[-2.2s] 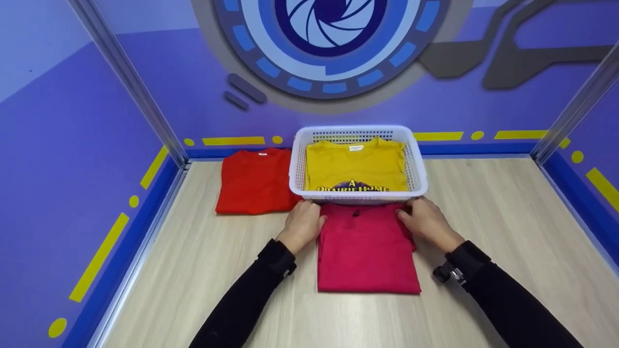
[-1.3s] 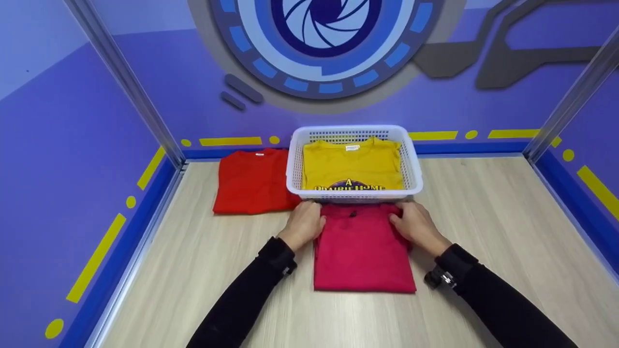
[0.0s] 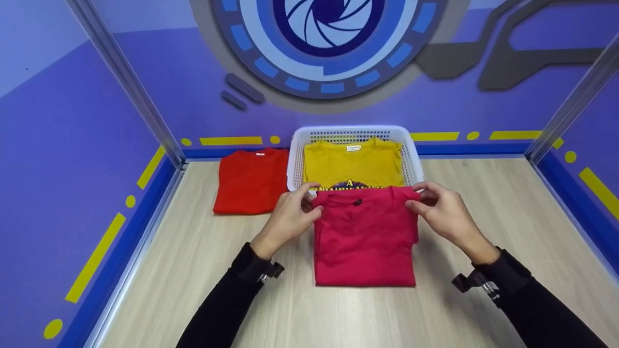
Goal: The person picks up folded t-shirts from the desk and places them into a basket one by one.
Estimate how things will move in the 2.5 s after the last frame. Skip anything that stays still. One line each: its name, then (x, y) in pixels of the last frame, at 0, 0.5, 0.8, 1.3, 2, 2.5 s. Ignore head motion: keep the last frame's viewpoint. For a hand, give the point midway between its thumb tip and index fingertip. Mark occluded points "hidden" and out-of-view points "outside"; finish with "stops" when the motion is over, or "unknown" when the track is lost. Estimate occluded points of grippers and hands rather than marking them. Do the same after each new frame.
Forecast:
folded pink t-shirt: (365, 237) (366, 219) (362, 200) (363, 189) (357, 171) hidden
left hand: (325, 201) (323, 195) (319, 184) (318, 168) (320, 141) unknown
right hand: (411, 200) (414, 189) (415, 181) (415, 160) (397, 134) unknown

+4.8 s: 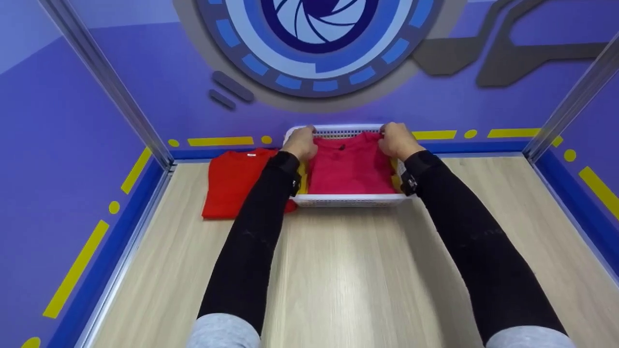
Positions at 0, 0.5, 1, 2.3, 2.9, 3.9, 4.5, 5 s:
folded red t-shirt: (242, 184) (242, 184) (242, 184) (242, 184) (249, 185) (246, 221) (245, 238) (247, 247)
left hand: (318, 143) (325, 160) (338, 188) (278, 173) (271, 189) (266, 228) (265, 247) (266, 255)
right hand: (384, 142) (377, 155) (373, 185) (384, 228) (385, 248) (383, 251) (380, 254) (362, 256)

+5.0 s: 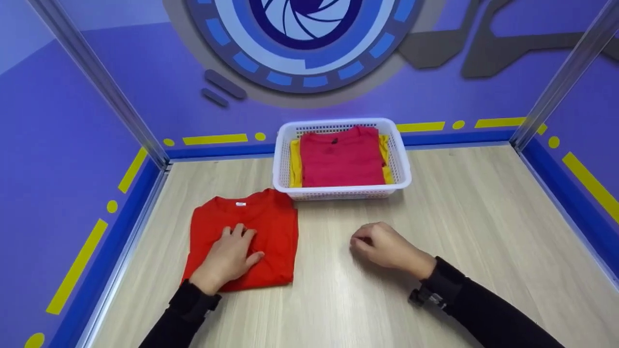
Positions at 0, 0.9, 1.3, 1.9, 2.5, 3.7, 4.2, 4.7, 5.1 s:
folded red t-shirt: (244, 241) (244, 242) (247, 246) (280, 253) (325, 250) (351, 249) (352, 249) (354, 248) (353, 244)
left hand: (262, 248) (230, 235) (234, 241) (264, 246) (301, 246) (302, 221) (310, 220) (310, 223) (310, 217)
right hand: (355, 245) (280, 231) (285, 240) (317, 243) (356, 238) (385, 216) (381, 217) (387, 216) (391, 209)

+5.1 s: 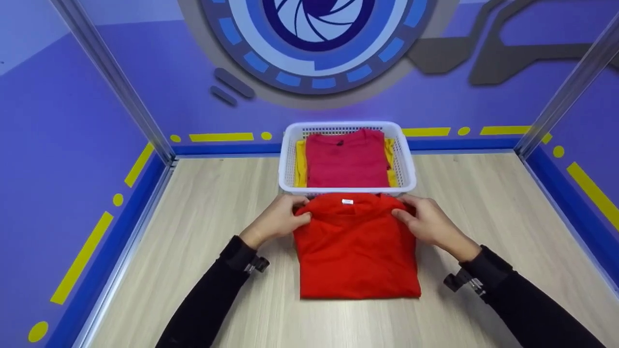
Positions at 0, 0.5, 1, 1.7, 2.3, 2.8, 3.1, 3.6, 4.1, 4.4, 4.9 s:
folded red t-shirt: (356, 246) (356, 227) (352, 193) (348, 164) (348, 165) (345, 158) stops
left hand: (314, 217) (311, 202) (305, 176) (306, 140) (309, 145) (307, 142) (308, 140) (311, 142) (324, 163) (325, 164) (325, 189)
right hand: (394, 212) (403, 199) (403, 171) (392, 134) (381, 141) (377, 134) (378, 136) (378, 142) (371, 156) (372, 156) (377, 189)

